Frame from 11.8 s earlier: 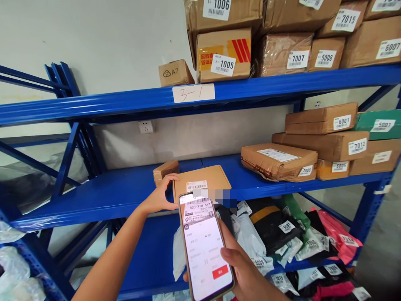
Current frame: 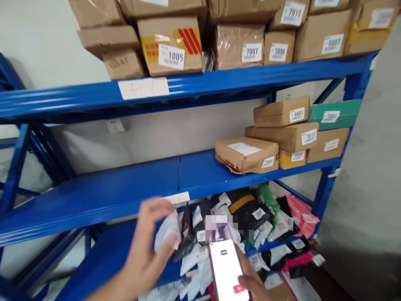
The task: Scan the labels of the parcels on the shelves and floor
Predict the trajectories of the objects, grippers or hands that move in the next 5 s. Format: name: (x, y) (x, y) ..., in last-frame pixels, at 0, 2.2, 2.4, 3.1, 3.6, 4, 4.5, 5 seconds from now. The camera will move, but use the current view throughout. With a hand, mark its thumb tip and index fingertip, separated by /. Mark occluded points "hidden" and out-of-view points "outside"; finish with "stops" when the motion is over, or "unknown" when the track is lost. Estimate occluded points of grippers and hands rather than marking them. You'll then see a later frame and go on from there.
smartphone: (227, 268) outside hidden hidden hidden hidden hidden hidden
left hand: (173, 227)/(174, 209) outside unknown
right hand: (240, 275)/(226, 242) outside unknown

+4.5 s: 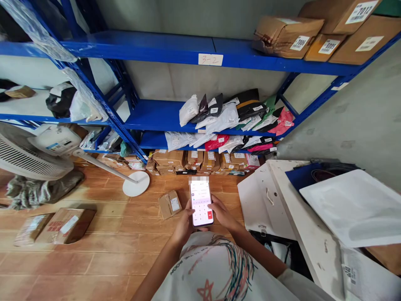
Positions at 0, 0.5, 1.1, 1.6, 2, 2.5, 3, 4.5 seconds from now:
smartphone: (201, 202) (200, 203) (199, 210) (189, 218) (181, 212) (177, 215) (171, 216) (173, 214)
left hand: (196, 209)/(197, 194) (193, 222)/(196, 196) (194, 228)/(195, 205) (184, 229)/(188, 214) (164, 218)/(163, 212) (170, 222)/(174, 215) (164, 227)/(168, 224) (165, 224)/(166, 224)
right hand: (209, 206)/(202, 199) (208, 210)/(201, 200) (202, 206)/(199, 207) (194, 213)/(189, 210) (185, 209)/(184, 207) (180, 216)/(178, 212) (173, 220)/(173, 213) (170, 220)/(174, 212)

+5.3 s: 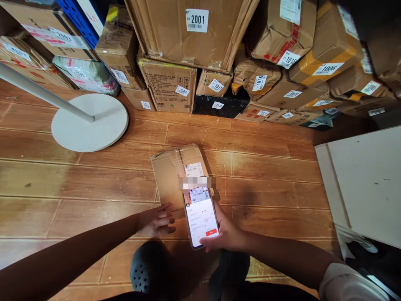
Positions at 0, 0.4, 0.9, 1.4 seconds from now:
smartphone: (201, 216) (201, 214) (212, 207) (224, 196)
right hand: (199, 245)/(201, 203) (205, 245)/(204, 200) (216, 228)/(215, 195) (225, 214)/(227, 188)

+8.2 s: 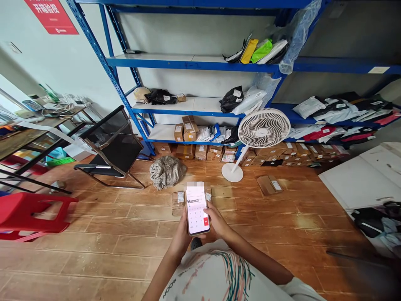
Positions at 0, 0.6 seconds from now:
left hand: (186, 209)/(191, 201) (190, 217)/(189, 200)

